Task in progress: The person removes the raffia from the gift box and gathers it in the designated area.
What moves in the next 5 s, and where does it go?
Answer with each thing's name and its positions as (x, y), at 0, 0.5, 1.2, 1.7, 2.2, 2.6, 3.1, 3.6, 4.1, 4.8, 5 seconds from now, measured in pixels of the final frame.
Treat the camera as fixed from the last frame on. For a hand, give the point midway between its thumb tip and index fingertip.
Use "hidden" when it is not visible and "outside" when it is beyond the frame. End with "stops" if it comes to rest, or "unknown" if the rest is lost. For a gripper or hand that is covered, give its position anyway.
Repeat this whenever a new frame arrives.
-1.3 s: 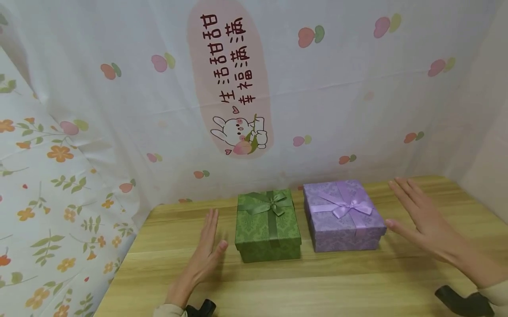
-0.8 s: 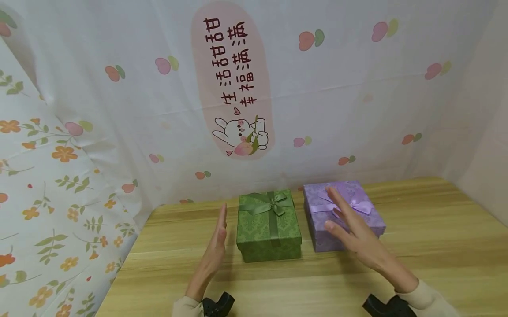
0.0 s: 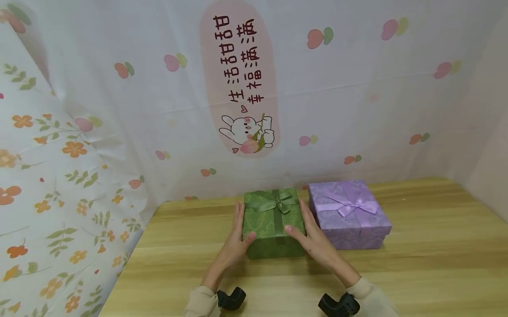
green gift box lid with bow: (274, 216) (273, 217) (274, 215) (274, 214) (273, 214) (273, 213) (273, 209) (278, 209) (284, 213) (293, 192) (293, 191)
left hand: (250, 216) (257, 225) unknown
right hand: (297, 212) (295, 222) (297, 220) (296, 219) (295, 219) (295, 219) (297, 214) (315, 204) (322, 208) (332, 196) (329, 201)

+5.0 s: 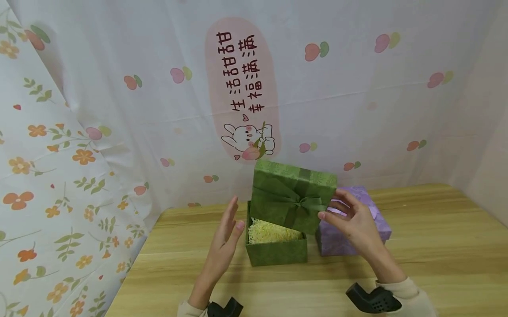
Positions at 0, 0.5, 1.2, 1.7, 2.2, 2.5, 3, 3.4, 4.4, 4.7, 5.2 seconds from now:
green gift box lid with bow: (293, 195) (277, 214) (277, 219) (283, 218) (285, 217) (285, 213) (276, 204) (273, 207) (216, 218) (205, 230) (204, 232)
left hand: (243, 209) (239, 209) (251, 221) (256, 229) (259, 230) (259, 229) (257, 227) (251, 229) (193, 243) (183, 252) (183, 256)
right hand: (328, 204) (316, 215) (320, 222) (317, 221) (320, 218) (321, 209) (322, 206) (313, 210) (250, 222) (234, 232) (229, 237)

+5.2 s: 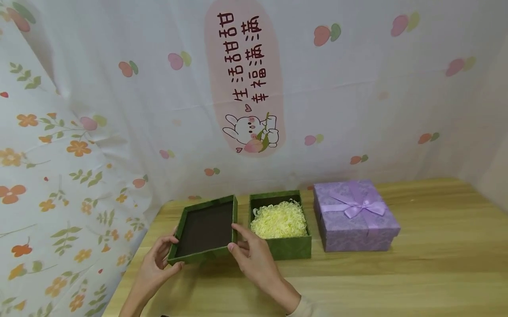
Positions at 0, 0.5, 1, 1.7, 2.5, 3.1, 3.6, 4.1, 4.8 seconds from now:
green gift box lid with bow: (205, 229) (206, 229) (207, 238) stops
left hand: (183, 252) (185, 251) (188, 257) (193, 263) (189, 263) (210, 221) (277, 212) (297, 218) (290, 225)
right hand: (231, 233) (229, 235) (233, 244) (232, 255) (269, 277) (301, 202) (302, 210) (301, 210) unknown

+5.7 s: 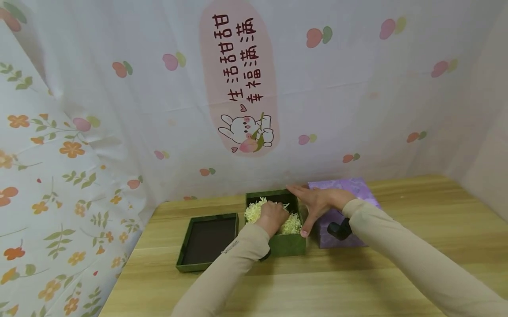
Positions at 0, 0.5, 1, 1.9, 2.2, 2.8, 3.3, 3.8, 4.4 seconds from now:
bunch of yellow raffia: (274, 217) (270, 213) (269, 211) (258, 210) (255, 214) (261, 254) (272, 277) (276, 286) (279, 289)
left hand: (285, 220) (281, 213) (282, 210) (273, 204) (273, 208) (279, 247) (293, 277) (298, 288) (297, 292)

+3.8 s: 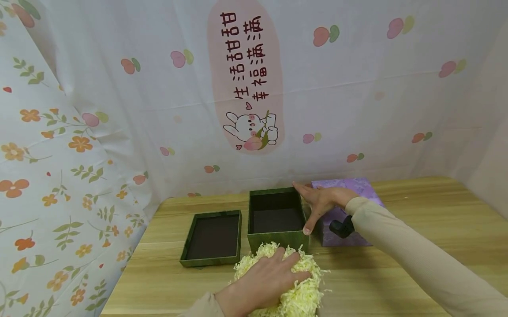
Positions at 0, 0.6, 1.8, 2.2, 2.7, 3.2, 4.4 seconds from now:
left hand: (301, 285) (300, 289) (301, 287) (288, 268) (288, 240) (335, 215) (340, 206)

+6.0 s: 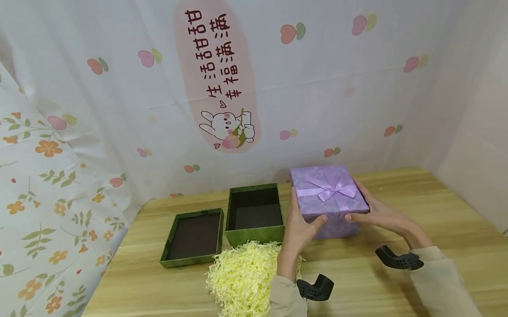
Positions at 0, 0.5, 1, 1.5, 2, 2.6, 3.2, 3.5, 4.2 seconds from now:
purple gift box lid with bow: (328, 193) (329, 187) (331, 186) (331, 188) (337, 189) (335, 181) (337, 173) (324, 175) (317, 192)
left hand: (311, 200) (312, 197) (312, 196) (311, 197) (315, 199) (306, 197) (285, 187) (279, 185) (273, 184)
right hand: (354, 196) (361, 187) (366, 182) (368, 182) (373, 188) (370, 183) (372, 179) (364, 185) (356, 199)

